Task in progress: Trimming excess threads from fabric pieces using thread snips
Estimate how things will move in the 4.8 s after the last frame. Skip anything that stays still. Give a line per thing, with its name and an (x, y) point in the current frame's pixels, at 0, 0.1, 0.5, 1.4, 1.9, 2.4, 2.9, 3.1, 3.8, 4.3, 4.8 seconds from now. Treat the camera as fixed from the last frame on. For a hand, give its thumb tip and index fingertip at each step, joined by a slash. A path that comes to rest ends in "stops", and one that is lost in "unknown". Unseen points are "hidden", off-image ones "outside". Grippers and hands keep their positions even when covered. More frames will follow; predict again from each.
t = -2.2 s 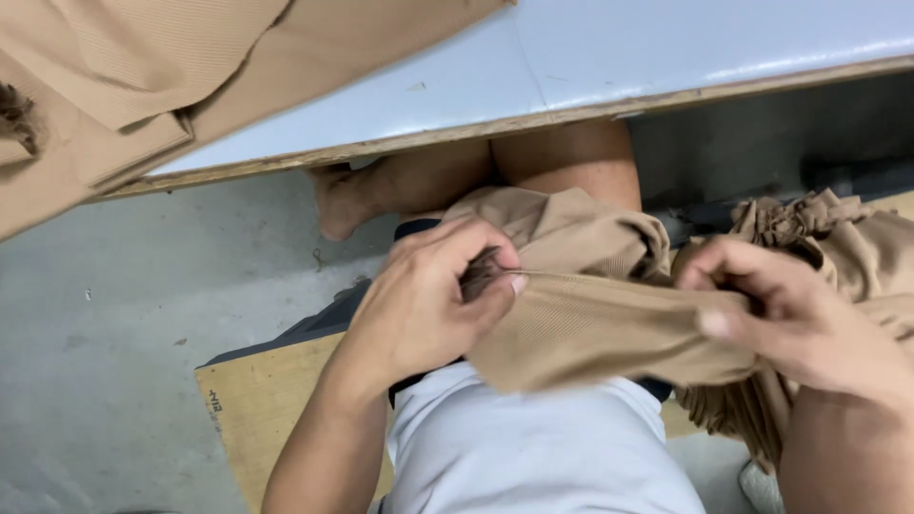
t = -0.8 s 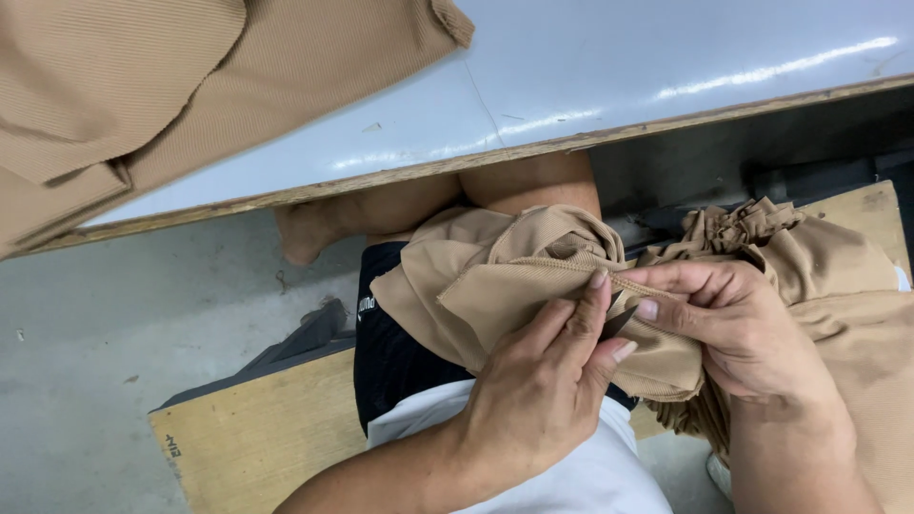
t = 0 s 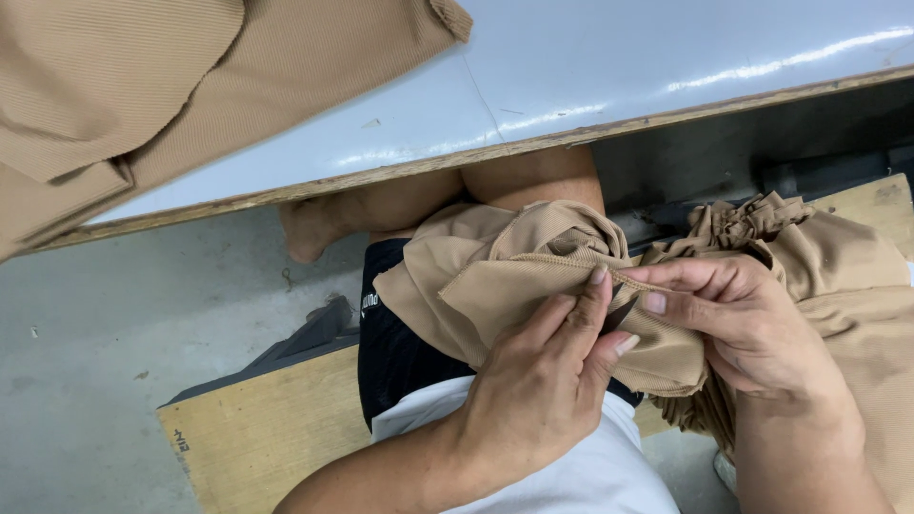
tan ribbed garment: (528, 280) (528, 280) (526, 281) (521, 275) (523, 272) (528, 269) (527, 269) (524, 267) (515, 270) (506, 270) (517, 281)
black thread snips: (614, 317) (614, 317) (611, 317) (614, 320) (590, 357) (553, 348) (591, 349) (607, 359) (531, 335) (467, 349) hidden
left hand: (626, 344)/(603, 270) (624, 342)/(605, 270) (622, 342)/(601, 269) (633, 339)/(607, 274) (611, 373)/(576, 301) (590, 336)/(581, 292) (566, 343)/(600, 316) (587, 315)/(584, 317) (541, 336)/(534, 337) (502, 331)/(529, 353) (446, 383)/(444, 386)
right hand: (647, 305)/(624, 276) (648, 305)/(625, 277) (644, 308)/(621, 280) (632, 313)/(606, 297) (604, 317)/(617, 328) (622, 335)/(602, 277) (614, 340)/(595, 273) (613, 342)/(608, 322) (554, 328)/(562, 321) (536, 349)/(527, 320) (539, 314)/(541, 272)

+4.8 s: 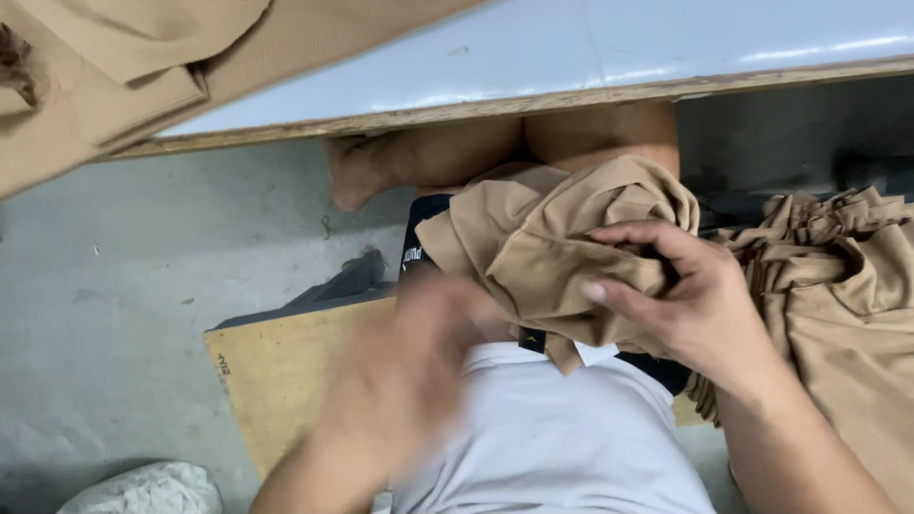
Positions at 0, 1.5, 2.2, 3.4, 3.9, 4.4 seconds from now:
left hand: (489, 354)/(485, 356) (642, 337)/(626, 259) (646, 339)/(630, 261) (647, 340)/(634, 263) (641, 336)/(630, 264) (638, 330)/(630, 259)
right hand: (591, 294)/(598, 250) (669, 283)/(645, 264) (670, 286)/(645, 267) (668, 291)/(642, 270) (666, 294)/(641, 272) (654, 298)/(635, 282)

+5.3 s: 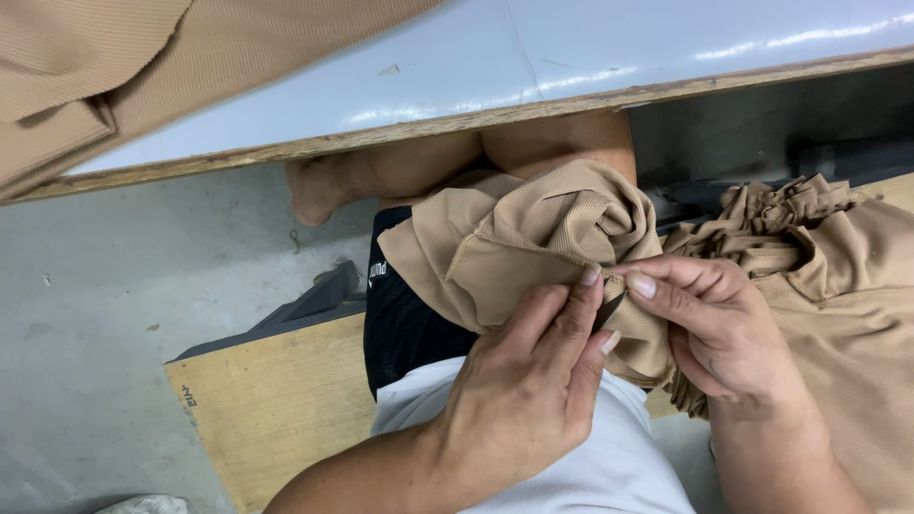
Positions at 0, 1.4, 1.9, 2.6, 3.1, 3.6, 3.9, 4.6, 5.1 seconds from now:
tan ribbed garment: (543, 251) (542, 252) (543, 250) (548, 255) (567, 260) (588, 267) (565, 266) (589, 249) (569, 266)
black thread snips: (606, 311) (607, 312) (609, 309) (619, 334) (525, 305) (532, 274) (455, 271) (573, 281) (452, 258)
left hand: (609, 339)/(596, 269) (610, 341)/(599, 270) (614, 335)/(597, 265) (624, 343)/(611, 287) (556, 298)/(545, 234) (577, 263)/(543, 274) (487, 225)/(511, 206) (583, 255)/(592, 246) (498, 215)/(484, 224)
right hand: (637, 287)/(612, 270) (636, 290)/(613, 270) (632, 291)/(612, 272) (633, 310)/(614, 282) (641, 290)/(623, 267) (656, 273)/(646, 258) (642, 270)/(625, 249) (625, 279)/(608, 262) (633, 273)/(623, 268)

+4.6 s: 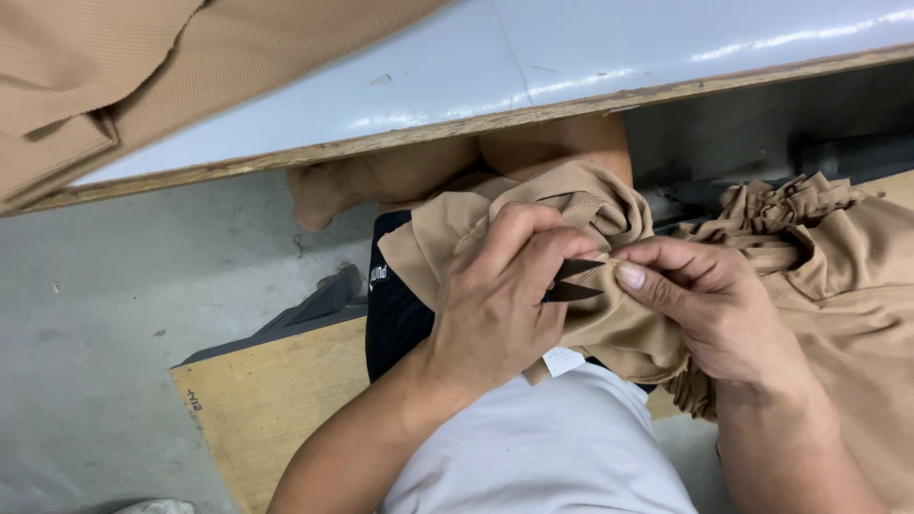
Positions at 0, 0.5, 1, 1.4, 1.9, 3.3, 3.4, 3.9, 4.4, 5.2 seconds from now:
tan ribbed garment: (586, 250) (565, 267) (579, 233) (570, 250) (549, 251) (566, 268) (569, 268) (582, 228) (564, 226) (572, 263)
black thread snips: (568, 281) (449, 260) (581, 299) (512, 273) (490, 294) (497, 255) (494, 272) (578, 318) (589, 324) (475, 294)
left hand: (579, 256)/(586, 247) (493, 218)/(479, 226) (539, 264)/(569, 264) (552, 261)/(551, 269) (544, 301)/(541, 317) (535, 245)/(532, 226) (541, 247)/(541, 219) (560, 292)/(619, 244) (583, 265)/(600, 273) (523, 251)/(521, 235)
right hand: (622, 280)/(605, 262) (630, 273)/(620, 268) (613, 286)/(605, 280) (590, 306)/(575, 279) (584, 319)/(568, 317) (645, 271)/(622, 255) (644, 274)/(619, 260) (636, 290)/(599, 275) (627, 299)/(593, 276) (616, 298)/(601, 288)

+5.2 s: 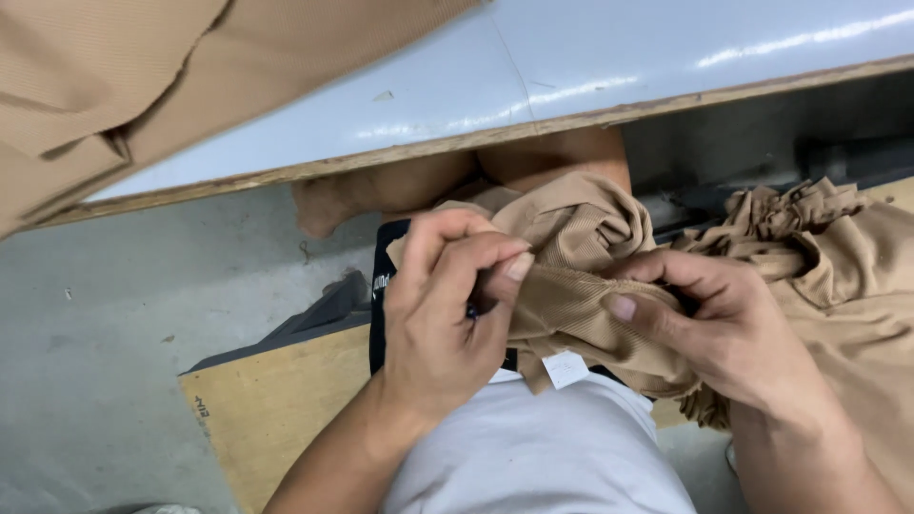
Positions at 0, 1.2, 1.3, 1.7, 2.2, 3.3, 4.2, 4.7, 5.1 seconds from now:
tan ribbed garment: (571, 271) (565, 265) (570, 251) (588, 271) (551, 258) (544, 263) stops
black thread snips: (474, 304) (481, 306) (508, 310) (541, 279) (617, 325) stops
left hand: (521, 261)/(519, 245) (532, 296)/(540, 250) (560, 308)/(567, 266) (559, 277)/(547, 258) (618, 355)/(604, 275) (619, 351)/(594, 273) stops
right hand: (616, 306)/(602, 296) (594, 324)/(584, 314) (603, 322)/(579, 314) (630, 295)/(626, 279) (643, 296)/(618, 272) (645, 303)/(618, 277) (654, 303)/(624, 278) stops

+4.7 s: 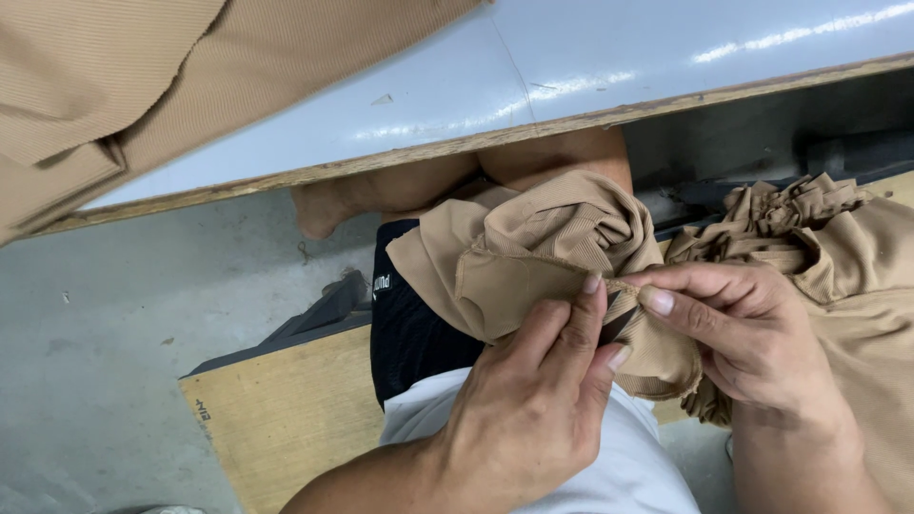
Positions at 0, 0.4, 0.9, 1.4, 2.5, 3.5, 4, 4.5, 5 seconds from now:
tan ribbed garment: (543, 263) (542, 263) (541, 261) (543, 261) (558, 268) (561, 271) (562, 246) (551, 251) (540, 252)
black thread snips: (614, 323) (614, 323) (612, 316) (622, 319) (500, 346) (508, 308) (555, 340) (588, 358) hidden
left hand: (620, 357)/(596, 276) (620, 358)/(597, 277) (623, 352)/(593, 271) (631, 347)/(603, 274) (556, 339)/(522, 288) (512, 291)/(514, 291) (554, 326)/(587, 281) (581, 316)/(582, 326) (558, 315)/(557, 323)
right hand: (655, 301)/(626, 277) (655, 305)/(629, 277) (647, 305)/(623, 278) (641, 322)/(624, 287) (615, 307)/(601, 283) (620, 318)/(631, 315) (606, 325)/(590, 306) (598, 328)/(595, 314) (609, 323)/(592, 299)

